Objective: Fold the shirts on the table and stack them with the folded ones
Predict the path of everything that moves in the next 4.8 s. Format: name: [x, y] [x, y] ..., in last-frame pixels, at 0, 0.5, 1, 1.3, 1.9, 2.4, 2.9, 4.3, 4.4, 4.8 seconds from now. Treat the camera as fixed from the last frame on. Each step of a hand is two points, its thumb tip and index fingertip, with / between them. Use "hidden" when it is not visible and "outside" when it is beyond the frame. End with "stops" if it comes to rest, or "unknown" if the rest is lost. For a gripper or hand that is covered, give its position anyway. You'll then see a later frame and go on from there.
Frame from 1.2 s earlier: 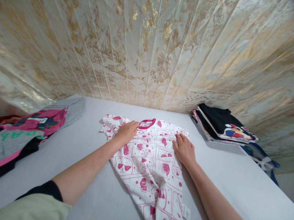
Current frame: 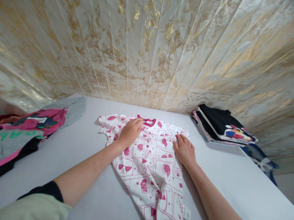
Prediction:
left hand: [140, 125]/[143, 122] [141, 132]/[140, 124] [142, 132]/[140, 123] [136, 126]/[134, 119] [140, 129]/[138, 121] [142, 131]/[142, 125] [142, 132]/[142, 124] [143, 134]/[145, 126] [144, 134]/[144, 125] [144, 134]/[143, 124]
right hand: [175, 141]/[177, 135] [176, 141]/[180, 136] [152, 126]/[153, 121] [159, 124]/[162, 119] [162, 124]/[165, 119] [158, 125]/[157, 128] [149, 128]/[149, 132] [147, 130]/[144, 125] [147, 130]/[145, 125] [149, 129]/[147, 125]

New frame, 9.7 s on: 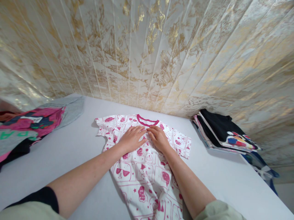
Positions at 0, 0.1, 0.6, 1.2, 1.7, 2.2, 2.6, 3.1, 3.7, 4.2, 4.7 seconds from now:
left hand: [146, 140]/[147, 131] [146, 140]/[147, 132] [146, 139]/[148, 137] [145, 138]/[146, 130] [146, 140]/[148, 132] [143, 135]/[142, 127] [143, 136]/[141, 127] unknown
right hand: [149, 132]/[146, 129] [149, 132]/[146, 130] [150, 132]/[147, 130] [149, 132]/[147, 132] [151, 130]/[149, 129] [161, 130]/[160, 127] [160, 130]/[160, 126] [157, 131]/[157, 125] [157, 130]/[157, 126] [157, 131]/[157, 126] [151, 131]/[150, 126]

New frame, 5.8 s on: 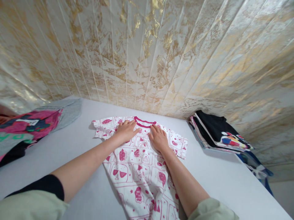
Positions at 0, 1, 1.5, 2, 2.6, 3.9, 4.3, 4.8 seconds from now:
white T-shirt with pink cartoon print: [144, 164] [144, 164] [144, 164] [144, 164] [144, 163] outside [162, 189] hidden
left hand: [140, 129]/[137, 123] [137, 126]/[136, 119] [137, 126]/[136, 119] [134, 121]/[134, 119] [128, 119]/[128, 118] unknown

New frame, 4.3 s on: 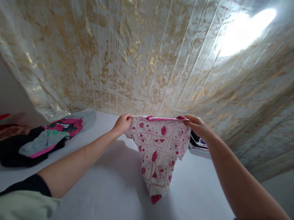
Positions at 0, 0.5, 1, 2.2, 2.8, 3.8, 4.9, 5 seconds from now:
white T-shirt with pink cartoon print: [158, 150] [171, 118] [163, 132] [145, 149] stops
left hand: [132, 118]/[134, 120] [135, 76]/[136, 80] [134, 68]/[135, 70] [142, 134]/[139, 129] [141, 134]/[139, 129] [141, 133]/[139, 128] [142, 131]/[140, 126] [150, 134]/[148, 129]
right hand: [182, 121]/[180, 122] [222, 106]/[216, 105] [219, 96]/[216, 99] [153, 136]/[155, 132] [155, 136]/[157, 132] [155, 136]/[157, 132] [162, 138]/[163, 134] [162, 138]/[163, 134]

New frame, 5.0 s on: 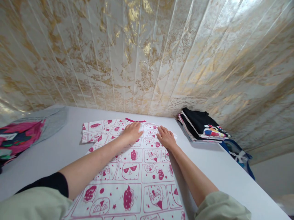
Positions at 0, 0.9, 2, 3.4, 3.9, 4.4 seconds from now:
left hand: [142, 131]/[140, 124] [165, 152]/[161, 141] [165, 155]/[164, 144] [140, 189]/[141, 177] [97, 138]/[95, 131] [123, 126]/[127, 123]
right hand: [158, 134]/[158, 128] [171, 135]/[170, 131] [152, 132]/[151, 128] [118, 130]/[119, 123] [122, 129]/[122, 124] [126, 127]/[126, 123]

